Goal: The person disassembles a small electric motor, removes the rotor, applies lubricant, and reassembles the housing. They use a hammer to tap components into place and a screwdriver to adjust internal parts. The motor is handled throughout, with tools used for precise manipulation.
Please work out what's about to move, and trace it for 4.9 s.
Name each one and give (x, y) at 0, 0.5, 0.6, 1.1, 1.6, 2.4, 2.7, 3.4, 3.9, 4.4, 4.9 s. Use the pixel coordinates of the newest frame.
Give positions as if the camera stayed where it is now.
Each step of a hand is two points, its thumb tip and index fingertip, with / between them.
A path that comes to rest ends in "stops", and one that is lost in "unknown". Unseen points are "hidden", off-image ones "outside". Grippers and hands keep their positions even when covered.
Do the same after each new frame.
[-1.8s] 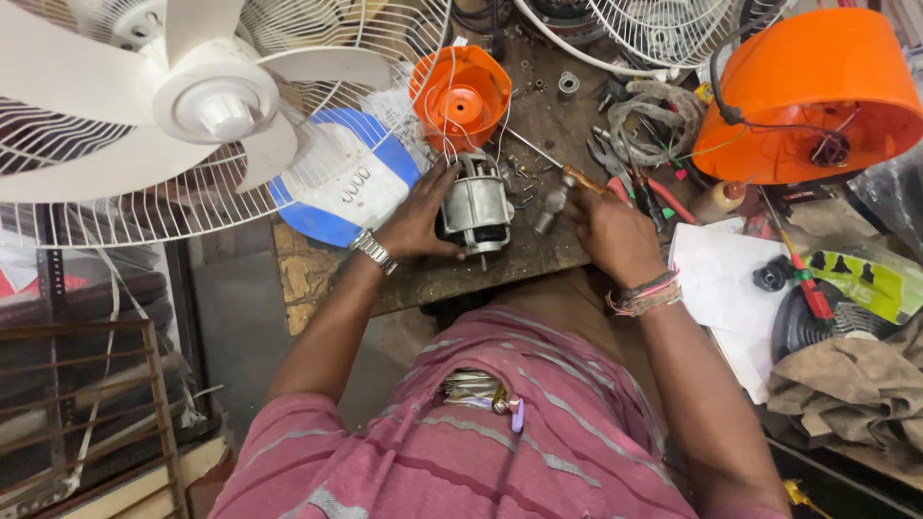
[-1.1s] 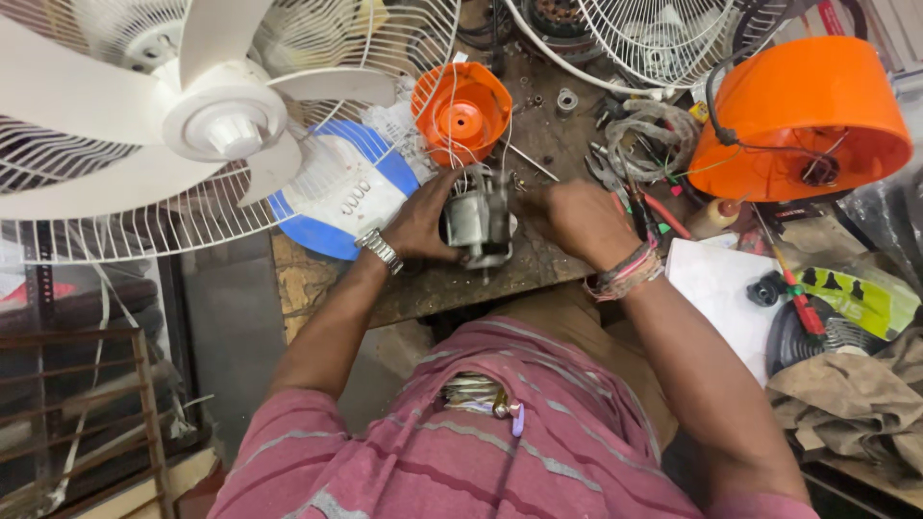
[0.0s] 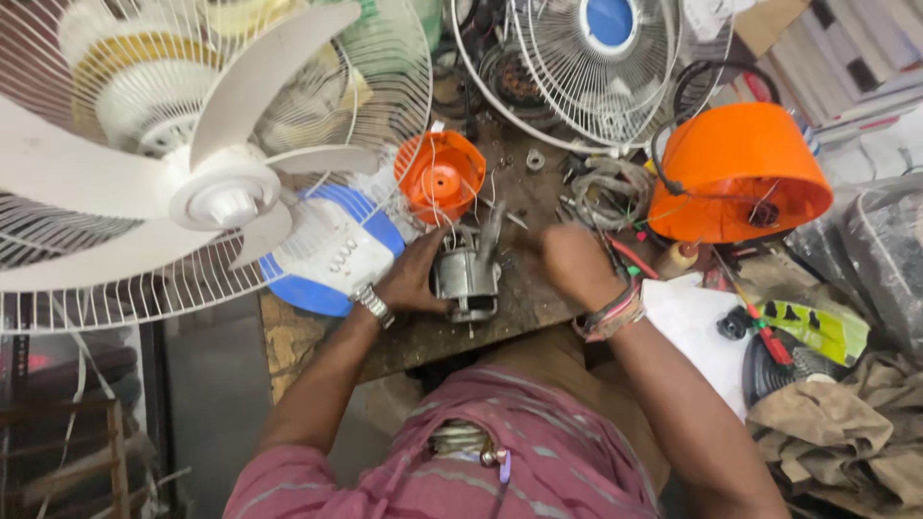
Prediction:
ball-peen hammer with wooden handle: (512, 236) (506, 255) (508, 243) (510, 253) (506, 260) (508, 270) (507, 278) (538, 283) (523, 291) (524, 283) (516, 248)
small electric motor with black rotor disc: (466, 267) (467, 274) (465, 273) (468, 276) (468, 279) (471, 284) (470, 288) (447, 275) (440, 285) (452, 274) (461, 270)
silver metal motor end cover: (469, 290) (468, 296) (466, 294) (470, 297) (469, 300) (471, 305) (470, 309) (448, 300) (435, 312) (456, 301) (467, 292)
left hand: (448, 308)/(445, 225) (447, 311)/(443, 229) (448, 312)/(443, 230) (450, 314)/(449, 229) (449, 318)/(449, 234) (453, 320)/(453, 237) (452, 323)/(449, 240) (458, 287)/(420, 217) (464, 285)/(430, 238) (469, 259)/(440, 227) (441, 312)/(444, 227)
right hand: (525, 267)/(515, 252) (520, 270)/(516, 255) (522, 276)/(515, 255) (527, 269)/(517, 251) (525, 282)/(511, 261) (526, 283)/(517, 263) (529, 288)/(520, 267) (546, 300)/(549, 269) (533, 306)/(531, 279) (536, 299)/(537, 270) (534, 268)/(526, 243)

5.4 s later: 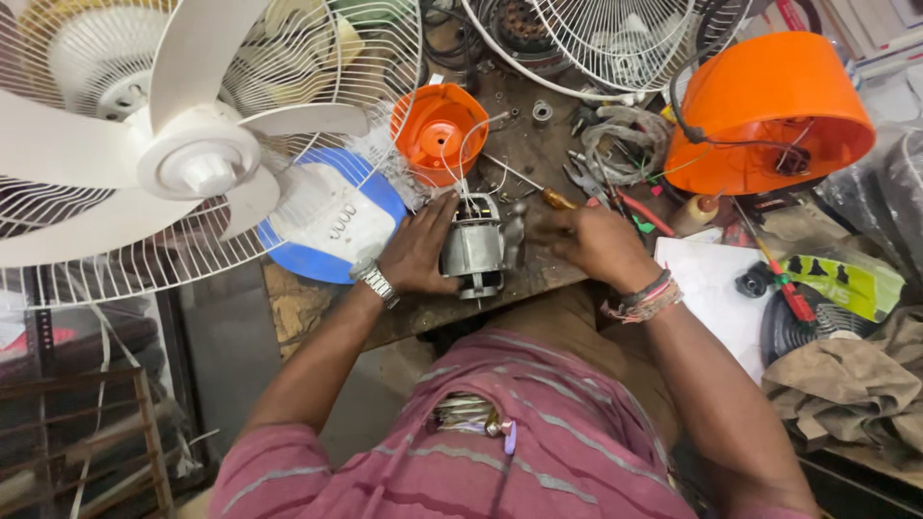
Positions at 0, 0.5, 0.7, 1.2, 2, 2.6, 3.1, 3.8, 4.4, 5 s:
ball-peen hammer with wooden handle: (531, 235) (534, 255) (562, 218) (546, 269) (599, 275) stops
small electric motor with black rotor disc: (473, 242) (474, 248) (480, 245) (477, 259) (474, 257) (464, 232) (481, 210) (467, 205) (480, 209) (487, 202)
silver metal motor end cover: (475, 264) (474, 270) (481, 267) (472, 283) (471, 281) (477, 248) (491, 210) (625, 166) (620, 181) (620, 181)
left hand: (454, 286)/(450, 191) (451, 287)/(453, 198) (455, 292)/(455, 205) (459, 298)/(460, 214) (464, 225)/(446, 231) (429, 203)/(456, 197) (431, 190)/(484, 180) (417, 198)/(468, 195) (447, 200)/(467, 187) (455, 219)/(469, 181)
right hand: (554, 246)/(544, 221) (559, 255)/(553, 237) (572, 256)/(570, 239) (563, 280)/(558, 254) (493, 323)/(497, 317) (497, 303)/(519, 268) (495, 255)/(506, 196) (610, 181)/(649, 138) (511, 283)/(543, 205) (525, 243)/(531, 232)

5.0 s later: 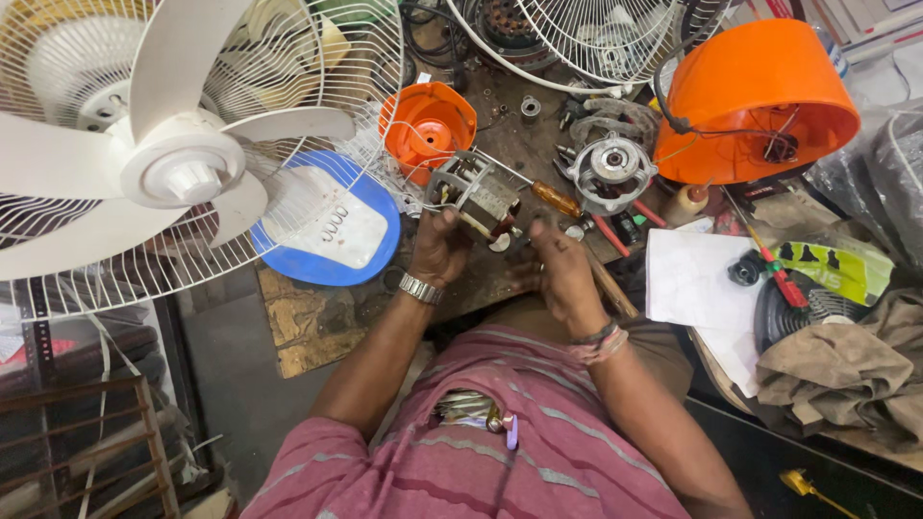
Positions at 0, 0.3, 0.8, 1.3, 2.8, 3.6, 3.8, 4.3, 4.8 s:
small electric motor with black rotor disc: (479, 198) (480, 199) (478, 198) (484, 201) (540, 209) stops
left hand: (448, 216)/(460, 177) (440, 206)/(470, 176) (444, 206)/(457, 167) (471, 224)/(459, 148) (542, 222)/(523, 159) (546, 228)/(519, 157) (546, 226)/(520, 158) (546, 230)/(521, 158) (529, 220)/(515, 162)
right hand: (518, 236)/(524, 226) (501, 265)/(535, 220) (508, 259)/(539, 226) (514, 264)/(538, 228) (590, 244)/(535, 247) (542, 270)/(542, 245) (543, 270)/(542, 246) (548, 272)/(544, 246) (595, 253)/(533, 264)

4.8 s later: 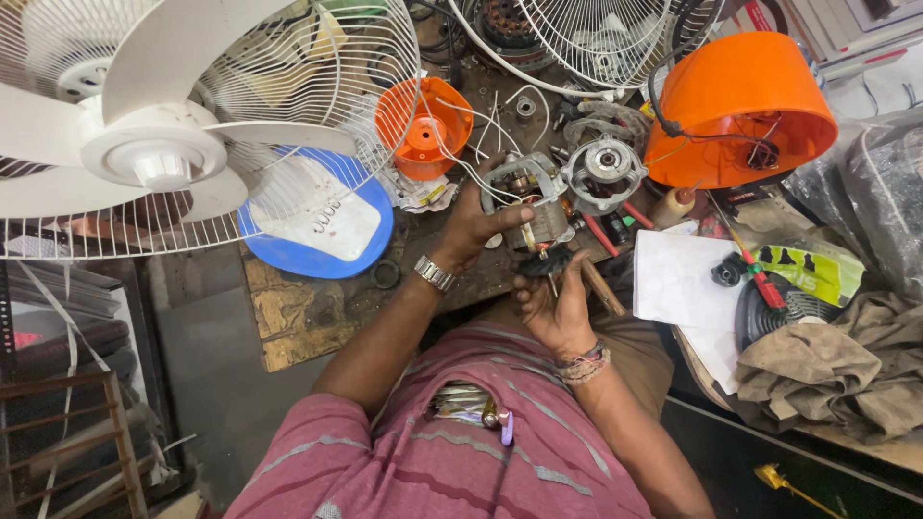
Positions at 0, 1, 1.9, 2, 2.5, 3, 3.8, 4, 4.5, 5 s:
small electric motor with black rotor disc: (531, 209) (491, 205) (501, 209) (501, 207) (497, 204) (498, 211) (494, 214) (487, 213) (459, 204) (480, 210)
left hand: (526, 215)/(512, 157) (447, 190)/(482, 183) (453, 199)/(491, 191) (454, 204)/(490, 190) (446, 215)/(490, 188) (446, 197)/(489, 192) (440, 204)/(492, 194) (435, 201)/(493, 193) (413, 203)/(477, 194) (430, 205)/(483, 196)
right hand: (588, 250)/(526, 259) (513, 247)/(533, 192) (508, 263)/(560, 203) (509, 263)/(555, 210) (515, 268)/(549, 217) (508, 254)/(546, 194) (497, 260)/(545, 197) (550, 238)/(582, 194) (592, 180)/(604, 144) (508, 221)/(514, 195)

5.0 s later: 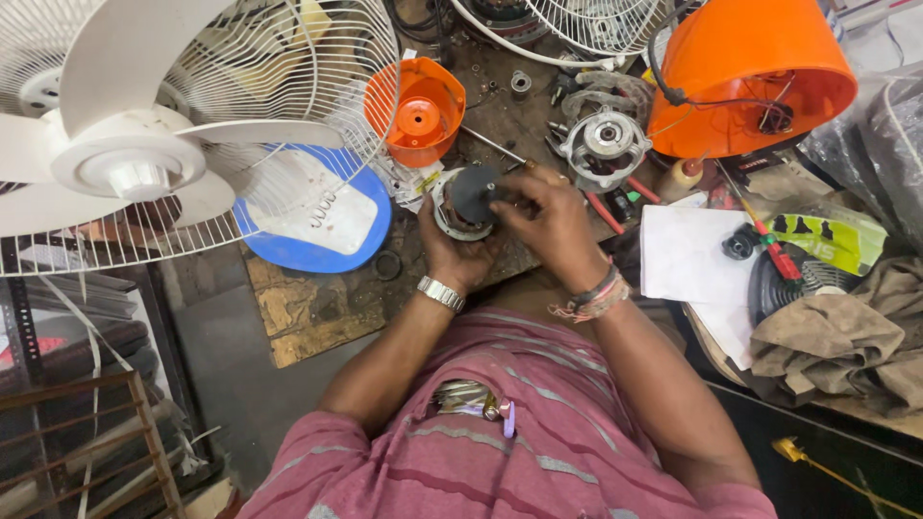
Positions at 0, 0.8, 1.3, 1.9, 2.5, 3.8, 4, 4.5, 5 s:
large orange plastic housing with cord: (750, 79) (750, 79) (769, 43) outside outside stops
right hand: (495, 210)/(500, 184) (825, 116)/(857, 100) (877, 40)/(865, 64) (731, 10)/outside (730, 123)/(776, 78) (760, 108)/(754, 98) (766, 104)/(751, 86) (764, 103)/(753, 79) (746, 107)/(745, 91)

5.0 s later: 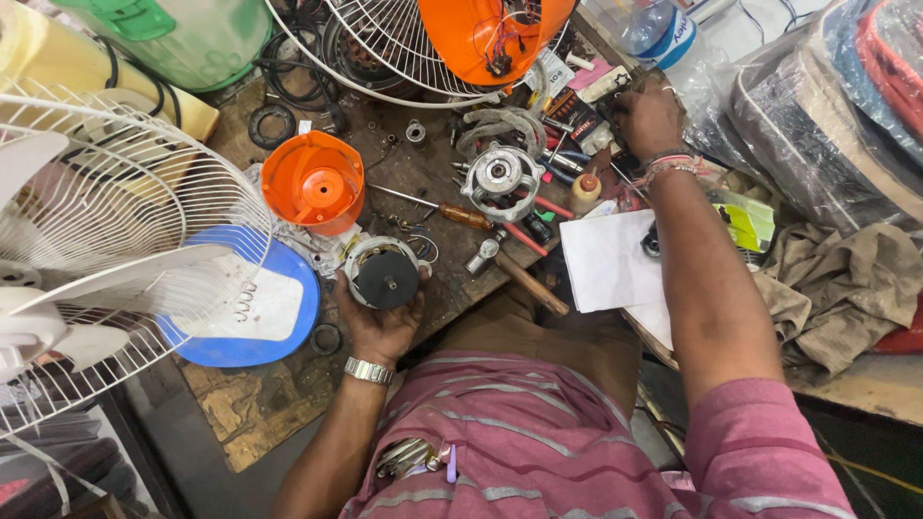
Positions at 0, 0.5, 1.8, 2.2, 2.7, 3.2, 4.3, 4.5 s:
small electric motor with black rotor disc: (384, 274) (382, 273) (384, 272) (388, 271) (390, 271) (398, 270) (395, 267) (399, 262)
left hand: (334, 273)/(390, 255) (333, 272)/(393, 255) (338, 269)/(394, 252) (337, 269)/(396, 253) (342, 270)/(399, 253) (349, 267)/(407, 252) (348, 266)/(409, 251) (352, 262)/(403, 244)
right hand: (620, 118)/(615, 105) (634, 123)/(637, 114) (645, 109)/(650, 102) (633, 119)/(635, 107) (636, 112)/(624, 103) (638, 121)/(642, 108) (652, 87)/(649, 88) (605, 112)/(606, 107)

